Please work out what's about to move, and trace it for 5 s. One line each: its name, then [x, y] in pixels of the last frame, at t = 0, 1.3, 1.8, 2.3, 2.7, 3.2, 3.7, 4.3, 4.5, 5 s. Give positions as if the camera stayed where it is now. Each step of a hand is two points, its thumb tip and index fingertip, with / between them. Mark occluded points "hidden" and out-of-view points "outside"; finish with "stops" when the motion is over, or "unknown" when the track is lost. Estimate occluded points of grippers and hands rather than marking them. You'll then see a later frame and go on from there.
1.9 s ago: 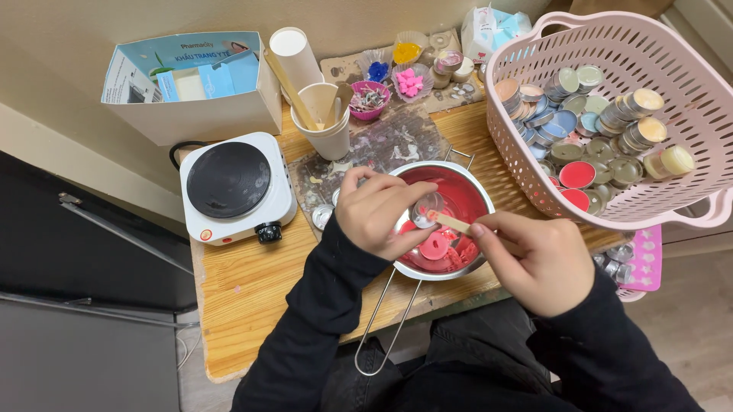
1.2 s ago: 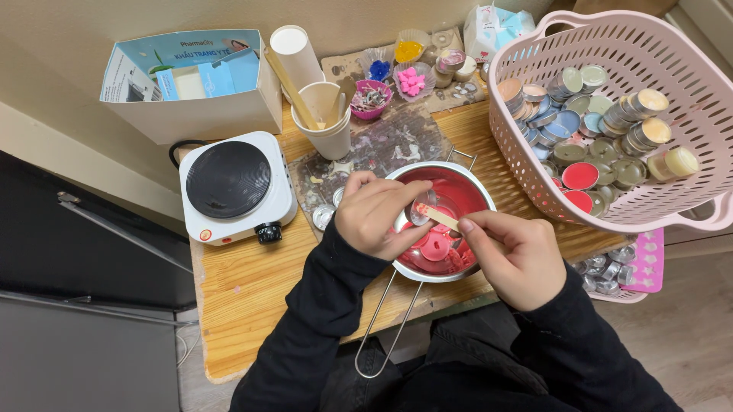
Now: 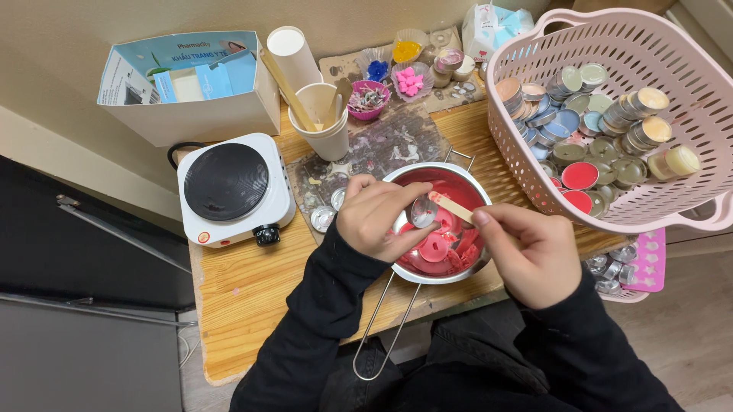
wooden craft stick: [458, 209] [446, 213] [454, 226] [413, 229] [428, 232] [434, 233] [462, 215] [470, 207] [481, 199] [473, 214]
aluminium tealight cup: [421, 212] [423, 209] [405, 186] [404, 184] [403, 184] [405, 184] [423, 203] [419, 204] [421, 202] [421, 211]
left hand: [433, 223]/[428, 185] [437, 228]/[429, 181] [418, 207]/[405, 164] [419, 204]/[402, 162] [419, 206]/[402, 164] [418, 206]/[403, 164] [430, 224]/[427, 180] [434, 231]/[422, 182] [433, 232]/[423, 179] [426, 236]/[431, 184]
right hand: [480, 220]/[470, 218] [467, 225]/[464, 215] [470, 225]/[478, 224] [422, 237]/[422, 218] [443, 238]/[443, 223] [448, 240]/[449, 225] [488, 227]/[484, 206] [494, 217]/[491, 218] [508, 210]/[499, 216] [503, 222]/[500, 206]

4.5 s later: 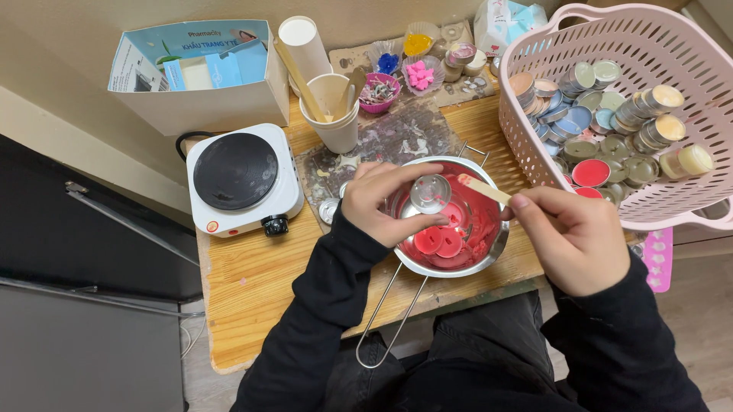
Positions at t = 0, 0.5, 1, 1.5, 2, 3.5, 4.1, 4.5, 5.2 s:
wooden craft stick: [491, 192] [484, 206] [465, 214] [463, 216] [470, 214] [474, 225] [469, 227] [481, 220] [472, 218]
aluminium tealight cup: [431, 193] [432, 203] [438, 210] [439, 210] [440, 214] stops
left hand: [442, 224]/[434, 171] [435, 228]/[442, 176] [433, 233]/[450, 187] [433, 233]/[451, 187] [434, 238]/[452, 193] [435, 237]/[454, 195] [443, 236]/[449, 194] [445, 236]/[450, 191] [434, 227]/[462, 197]
right hand: [519, 203]/[509, 210] [514, 214]/[512, 198] [495, 225]/[489, 205] [489, 228]/[482, 207] [495, 229]/[487, 207] [499, 224]/[489, 224] [495, 227]/[488, 224] [511, 225]/[506, 220] [498, 227]/[500, 213]

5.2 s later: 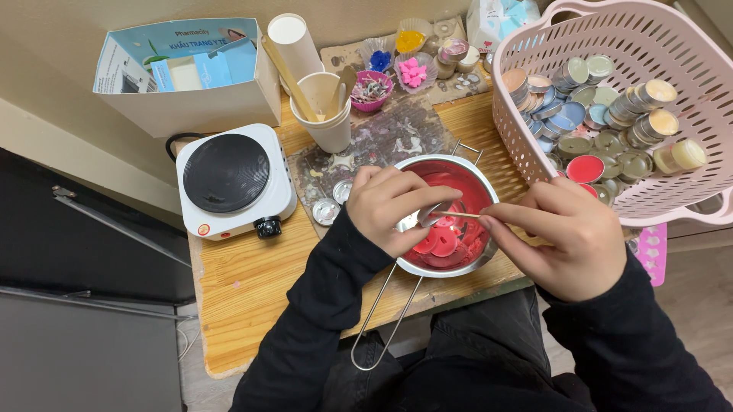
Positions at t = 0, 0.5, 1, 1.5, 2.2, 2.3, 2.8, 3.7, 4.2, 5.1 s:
wooden craft stick: [465, 215] [474, 221] [471, 236] [474, 232] [431, 237] [440, 238] [462, 249] [606, 188] [602, 103] [590, 99]
aluminium tealight cup: [431, 214] [443, 217] [450, 232] [442, 241] [360, 226] [333, 229] [329, 194] [327, 183] stops
left hand: [427, 225]/[454, 194] [430, 225]/[459, 195] [435, 238]/[463, 207] [441, 249]/[449, 210] [389, 239]/[363, 201] [362, 233]/[335, 205] [351, 203]/[313, 174] [380, 198]/[363, 163] [448, 147]/[457, 131] [429, 149]/[436, 135]
right hand: [490, 224]/[493, 209] [496, 229]/[501, 216] [493, 239]/[483, 236] [501, 232]/[489, 249] [450, 243]/[444, 230] [458, 247]/[453, 233] [489, 261]/[475, 244] [648, 208]/[638, 200] [594, 181]/[612, 138] [583, 176]/[611, 138]

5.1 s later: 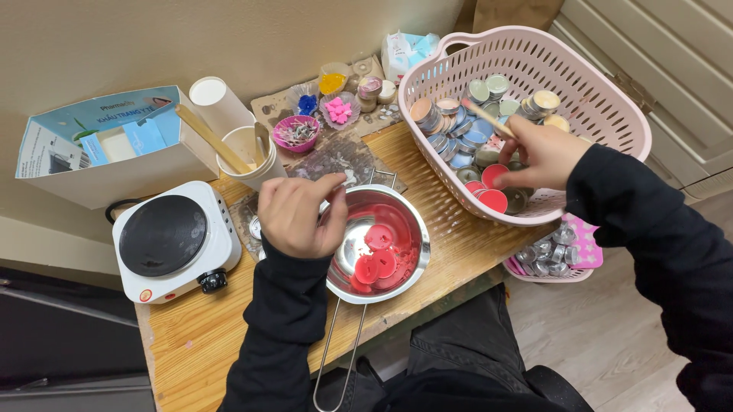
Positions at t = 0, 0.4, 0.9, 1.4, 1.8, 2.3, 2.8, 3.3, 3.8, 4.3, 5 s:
wooden craft stick: [489, 118] [499, 113] [431, 140] [400, 212] [389, 239] [382, 246] [388, 241] [390, 241] [391, 240] [388, 243] [397, 236]
aluminium tealight cup with red wax: [495, 176] [499, 174] [386, 220] [345, 222] [351, 237] [351, 242] [358, 240] [360, 242] [361, 239] [362, 250] [345, 253]
left hand: [338, 187]/[338, 175] [339, 183]/[337, 174] [405, 254]/[393, 187] [375, 245]/[353, 197] [370, 250]/[354, 209] [362, 252]/[355, 215] [366, 254]/[360, 217] [369, 257]/[365, 219] [368, 251]/[362, 210] [365, 268]/[370, 227] [343, 276]/[352, 239]
right hand: [499, 184]/[514, 148] [506, 172]/[524, 151] [405, 212]/[430, 191] [428, 224]/[435, 229] [415, 252]/[412, 241] [400, 256]/[402, 250] [405, 250]/[406, 249] [404, 247]/[409, 250] [407, 245]/[405, 244] [416, 254]/[404, 236] [442, 230]/[411, 219]

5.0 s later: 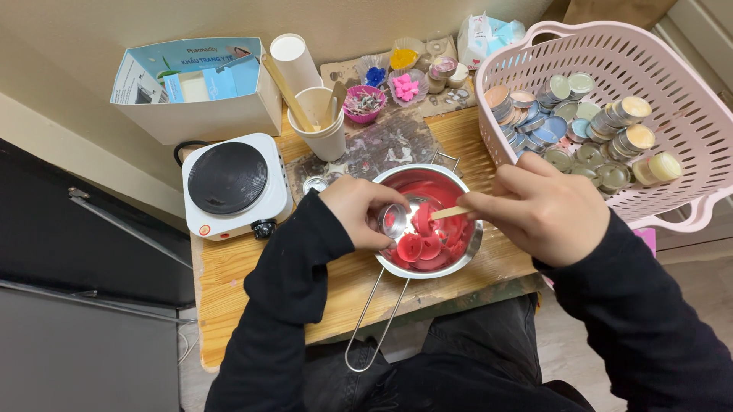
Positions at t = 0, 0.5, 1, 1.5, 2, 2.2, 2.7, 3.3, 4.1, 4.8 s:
wooden craft stick: [451, 212] [448, 218] [445, 225] [447, 225] [470, 210] [458, 223] [438, 218] [440, 226] [443, 224] [444, 220]
aluminium tealight cup with red wax: [393, 221] [416, 224] [414, 231] [416, 230] [421, 226] [412, 215] [409, 222] stops
left hand: [386, 244]/[400, 210] [416, 244]/[426, 208] [417, 248]/[425, 213] [426, 248]/[425, 214] [430, 257]/[432, 207] [424, 239]/[422, 195] [421, 246]/[420, 199] [420, 243]/[419, 198] [424, 247]/[415, 197] [422, 250]/[417, 201]
right hand: [499, 213]/[469, 196] [466, 225]/[466, 216] [460, 231]/[458, 219] [466, 230]/[463, 220] [498, 216]/[502, 210] [485, 230]/[488, 224] [463, 231]/[462, 215] [463, 230]/[454, 225] [467, 229]/[456, 224] [468, 225]/[466, 214]

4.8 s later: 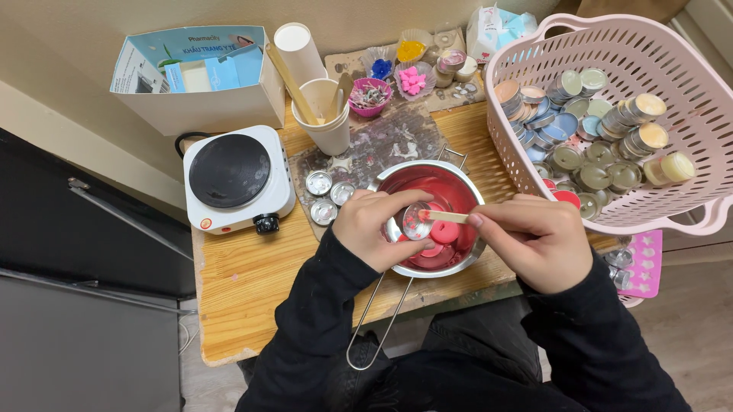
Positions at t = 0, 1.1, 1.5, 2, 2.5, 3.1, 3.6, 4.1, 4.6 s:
wooden craft stick: [455, 217] [445, 236] [473, 220] [467, 226] [470, 221] [450, 227] [448, 236] [459, 225] [457, 226]
left hand: [432, 248]/[428, 198] [439, 256]/[437, 206] [430, 255]/[427, 204] [416, 246]/[415, 194] [425, 245]/[423, 194] [422, 240]/[426, 201] [426, 243]/[428, 202] stops
right hand: [481, 223]/[478, 212] [467, 237]/[456, 231] [498, 222]/[486, 218] [497, 242]/[486, 218] [502, 236]/[489, 211] [480, 241]/[466, 220] [475, 238]/[459, 226] [486, 230]/[474, 214] [483, 232]/[471, 214]

